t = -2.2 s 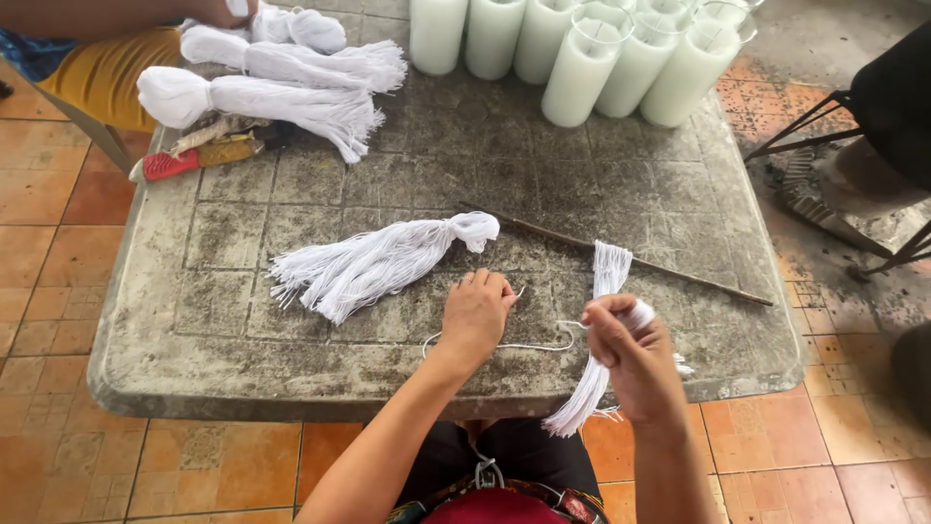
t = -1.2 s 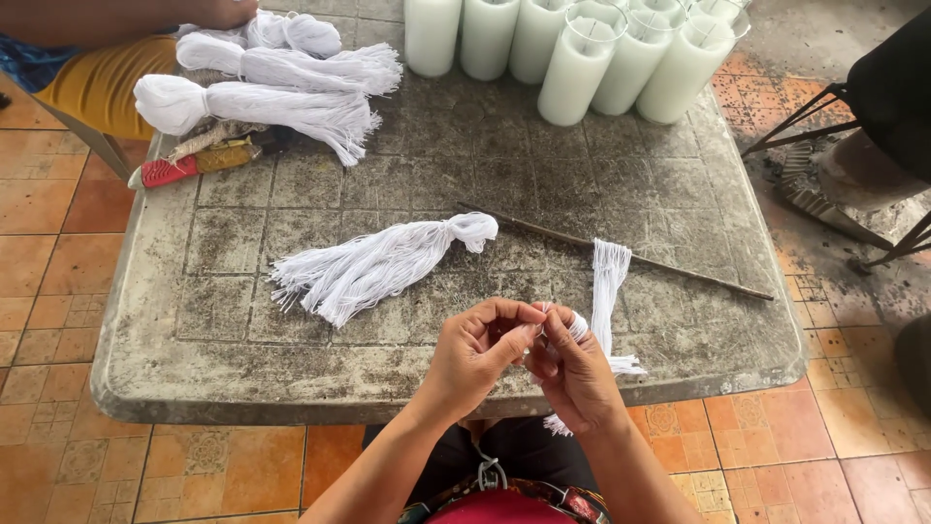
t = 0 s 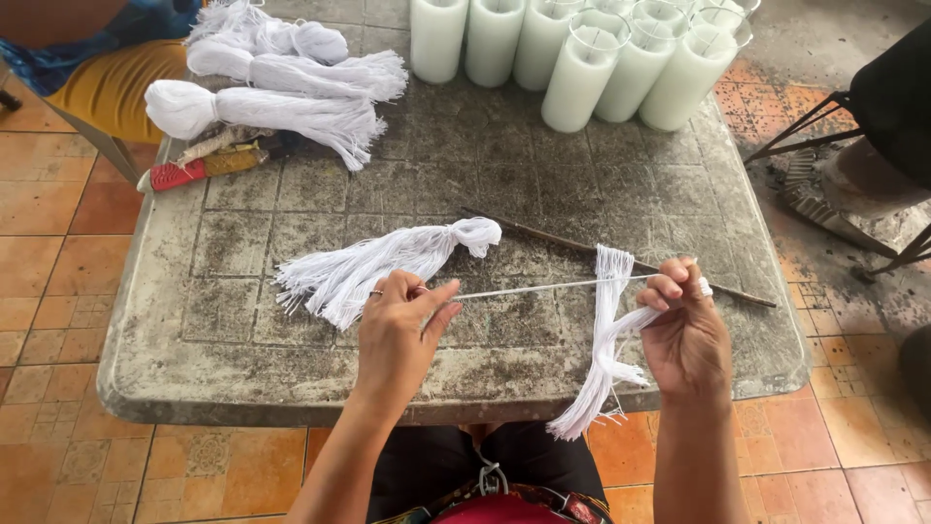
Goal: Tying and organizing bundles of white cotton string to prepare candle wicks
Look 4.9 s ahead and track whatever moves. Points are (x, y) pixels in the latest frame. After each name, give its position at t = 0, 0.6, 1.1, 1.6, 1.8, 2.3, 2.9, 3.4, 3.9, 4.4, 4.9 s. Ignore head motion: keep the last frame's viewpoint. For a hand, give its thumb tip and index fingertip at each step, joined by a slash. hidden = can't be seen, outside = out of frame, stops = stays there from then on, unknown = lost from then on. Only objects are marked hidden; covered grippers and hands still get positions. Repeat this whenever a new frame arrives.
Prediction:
bunch of looped white wicks: (658, 309) (544, 299) (527, 313) (548, 325) (560, 319) (566, 325) (554, 321) (572, 315) (566, 327) (572, 332) (583, 332)
single white string: (545, 287) (492, 313) (472, 345) (444, 361) (457, 332) (521, 324) (514, 321) (510, 315) (526, 297) (525, 310) (536, 316)
left hand: (449, 305)/(451, 294) (476, 303)/(485, 304) (485, 364)/(493, 355) (487, 335)/(489, 315) (508, 357)/(497, 352) (516, 322)/(512, 327) (503, 308)/(504, 317) (481, 300)/(489, 310) (537, 323)/(528, 328) (528, 327)/(521, 324) (524, 336)/(524, 336)
right hand: (692, 272)/(690, 270) (488, 324)/(493, 297) (469, 342)/(473, 344) (503, 336)/(505, 330) (517, 326)/(517, 320) (520, 330)/(528, 330) (528, 322)/(522, 328) (542, 312)/(533, 327) (545, 311)/(527, 308) (539, 324)/(532, 326) (548, 316)/(546, 320)

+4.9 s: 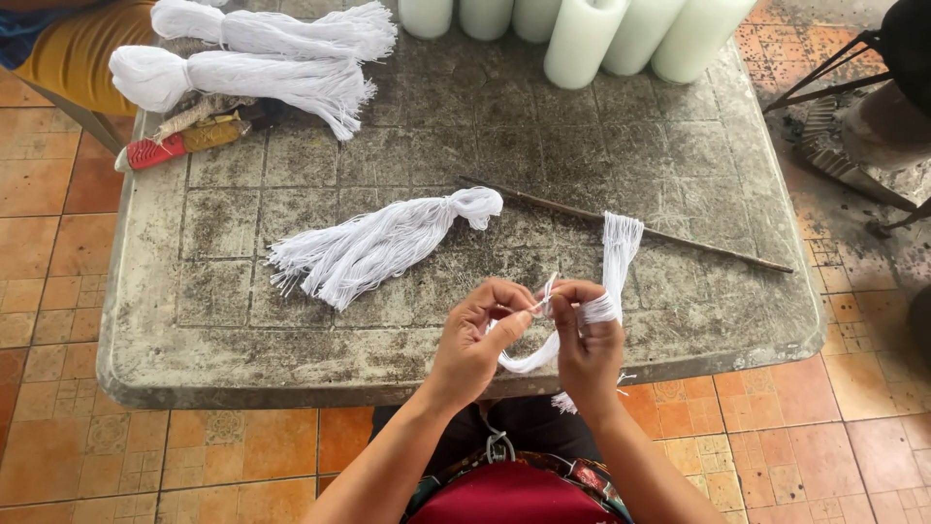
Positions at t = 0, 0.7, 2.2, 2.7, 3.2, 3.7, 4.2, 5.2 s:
knotted bundle of white string: (386, 240) (386, 240) (386, 240) (362, 243) (352, 247) (350, 248) (378, 255) (378, 255)
bunch of looped white wicks: (595, 310) (586, 337) (611, 268) (526, 196) (501, 188) (655, 393) (599, 223) (612, 244)
single white string: (544, 295) (525, 284) hidden hidden hidden hidden hidden hidden
single white string: hidden hidden hidden hidden hidden (494, 324) (529, 268) (513, 295)
left hand: (532, 317)/(531, 317) (528, 304)/(527, 308) (425, 264)/(424, 268) (437, 221)/(444, 213) (439, 224)/(437, 214) (430, 207)/(435, 203) (486, 287)/(508, 260) (433, 337)/(418, 336)
right hand: (557, 294)/(554, 298) (542, 310)/(541, 304) (664, 225)/(649, 230) (491, 196)/(489, 190) (457, 200)/(462, 192) (630, 409)/(659, 406) (559, 225)/(565, 223) (573, 249)/(582, 237)

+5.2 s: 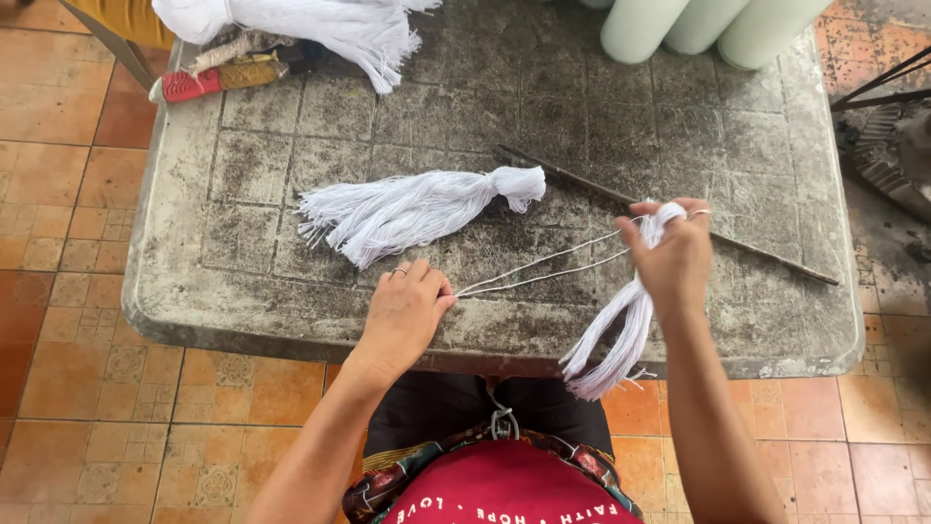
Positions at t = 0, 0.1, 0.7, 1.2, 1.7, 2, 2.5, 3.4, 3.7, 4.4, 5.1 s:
bunch of looped white wicks: (658, 226) (603, 244) (742, 247) (548, 248) (597, 275) (594, 268) (597, 278) (600, 268) (591, 271) (586, 283) (615, 281)
single white string: (545, 268) (527, 273) (569, 244) (510, 259) (480, 294) (486, 293) (547, 284) (533, 270) (548, 264) (558, 280) (534, 358)
left hand: (458, 301)/(444, 299) (479, 299)/(463, 298) (458, 263)/(472, 268) (495, 270)/(500, 271) (521, 290)/(523, 277) (537, 299)/(532, 298) (540, 272)/(536, 278) (501, 261)/(507, 278) (526, 267)/(525, 283) (555, 275)/(541, 274) (581, 281)/(570, 286)
right hand: (615, 227)/(626, 215) (555, 265)/(575, 255) (682, 221)/(692, 234) (512, 265)/(512, 256) (545, 296)/(544, 292) (551, 281)/(554, 275) (541, 286)/(550, 282) (565, 275)/(559, 285) (535, 287)/(535, 275) (557, 301)/(544, 265) (586, 290)/(578, 291)

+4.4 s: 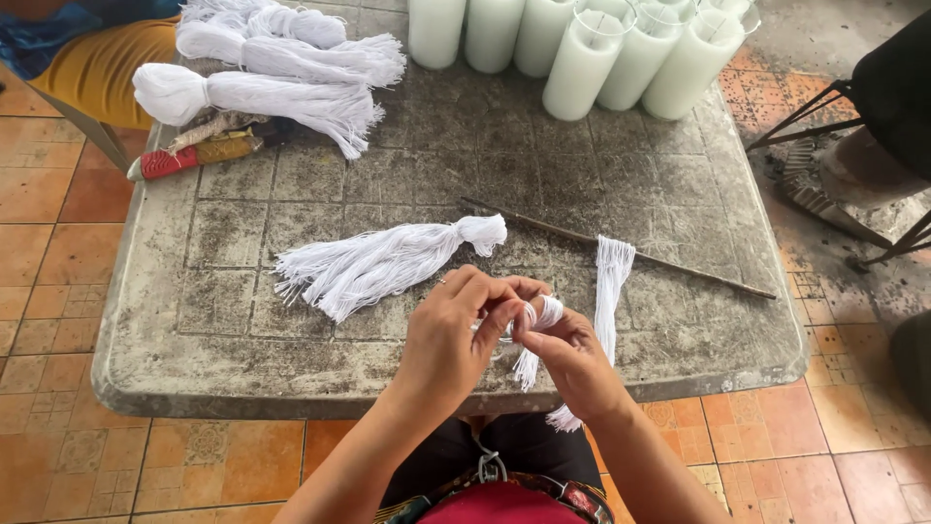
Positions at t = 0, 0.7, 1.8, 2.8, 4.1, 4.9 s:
bunch of looped white wicks: (545, 313) (573, 311) (560, 335) (570, 321) (607, 259) (532, 227)
single white string: (521, 313) (507, 387) hidden hidden hidden hidden
left hand: (518, 308)/(506, 308) (540, 311)/(531, 317) (540, 355)/(558, 333) (519, 342)/(519, 323) (470, 264)/(476, 239) (462, 265)/(464, 261)
right hand: (522, 331)/(508, 300) (548, 321)/(542, 323) (564, 319)/(521, 298) (612, 287)/(555, 271) (571, 266)/(565, 280) (500, 243)/(498, 231)

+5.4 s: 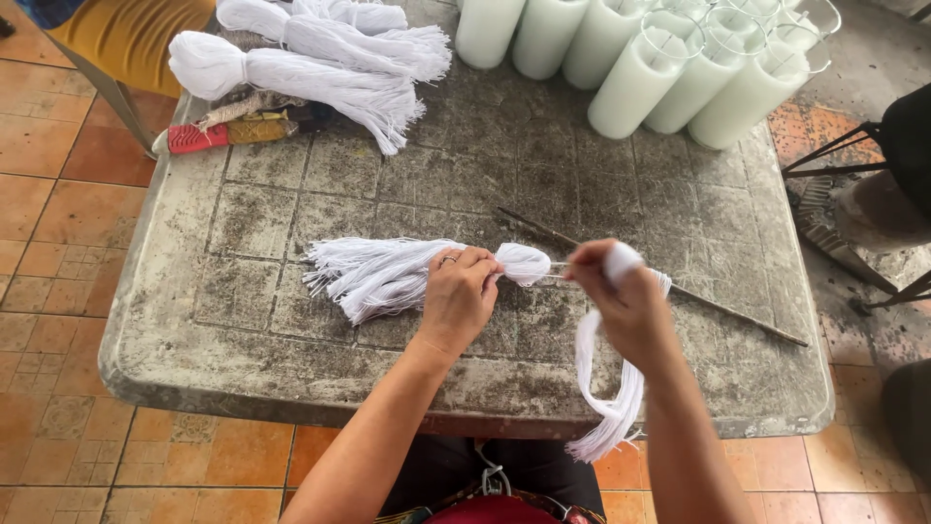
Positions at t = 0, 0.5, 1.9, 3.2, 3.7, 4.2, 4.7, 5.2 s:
bunch of looped white wicks: (620, 265) (681, 354) (526, 351) (496, 359) (695, 306) (543, 332) (596, 366) (604, 340)
single white string: (557, 271) (580, 458) (557, 323) (584, 336) (558, 321) (525, 375) (493, 383) (506, 413)
left hand: (493, 280)/(498, 273) (530, 289)/(549, 275) (485, 383)/(480, 357) (465, 365)/(451, 370) (467, 355)/(480, 364) (515, 353)/(508, 358) (535, 379)/(530, 369) (563, 414)/(561, 414)
right hand: (572, 274)/(568, 272) (618, 369)/(604, 360) (506, 379)/(513, 363) (465, 380)/(463, 362) (640, 288)/(647, 297) (512, 354)/(518, 344) (538, 404)/(535, 389) (557, 345)/(561, 345)

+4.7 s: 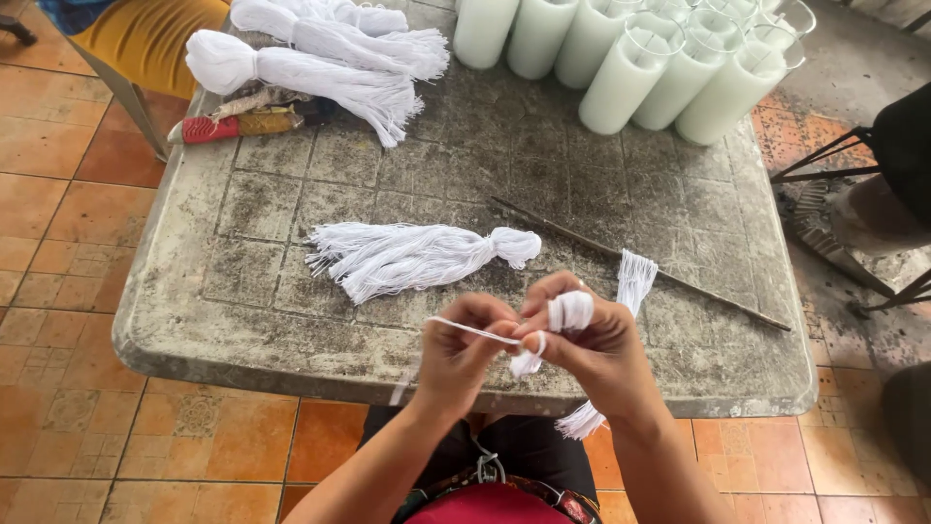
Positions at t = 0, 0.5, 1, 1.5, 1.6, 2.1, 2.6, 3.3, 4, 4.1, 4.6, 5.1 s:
bunch of looped white wicks: (569, 311) (580, 296) (577, 309) (571, 301) (568, 302) (582, 296) (597, 303) (564, 308) (587, 312) (586, 312) (609, 242) (592, 263)
single white string: (477, 332) (490, 363) (546, 313) (544, 309) (538, 308) (543, 315) (548, 301) (542, 308) hidden hidden hidden hidden
left hand: (517, 330)/(513, 324) (542, 363)/(541, 365) (540, 303)/(538, 306) (531, 302)/(531, 300) (520, 298)/(521, 302) (538, 296)/(534, 308) (536, 297)/(530, 308) (532, 292)/(526, 303) (564, 321)/(541, 304) (558, 319)/(558, 308) (520, 243)/(510, 233) (481, 241)/(491, 240)
right hand: (516, 345)/(515, 334) (537, 301)/(541, 302) (545, 311)/(547, 315) (559, 300)/(546, 311) (560, 300)/(544, 314) (545, 312)/(534, 302) (541, 313)/(542, 309) (562, 318)/(555, 327) (609, 278)/(580, 276) (614, 284)/(589, 271) (582, 235)/(570, 224) (539, 271)/(535, 265)

